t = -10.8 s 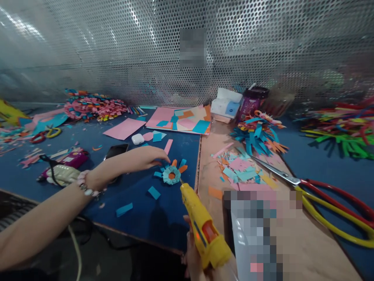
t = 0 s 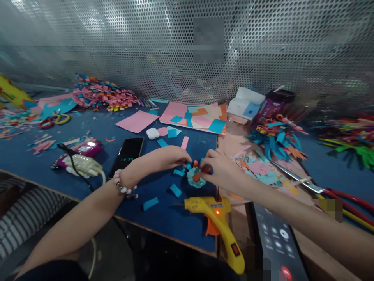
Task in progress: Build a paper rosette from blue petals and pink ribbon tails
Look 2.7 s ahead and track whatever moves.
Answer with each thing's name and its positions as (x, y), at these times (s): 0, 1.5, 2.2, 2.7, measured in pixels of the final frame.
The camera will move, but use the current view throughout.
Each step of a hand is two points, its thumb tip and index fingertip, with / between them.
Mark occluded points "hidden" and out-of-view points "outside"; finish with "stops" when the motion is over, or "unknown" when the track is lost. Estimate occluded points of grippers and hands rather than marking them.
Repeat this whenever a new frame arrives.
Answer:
blue and orange paper rosette: (196, 177) (197, 162) (203, 164) (210, 167)
left hand: (184, 164)/(191, 164) (196, 160)/(191, 162) (194, 162)/(198, 156) (200, 168)/(201, 164)
right hand: (200, 172)/(201, 170) (200, 146)/(196, 142) (210, 161)/(207, 156) (214, 172)/(212, 167)

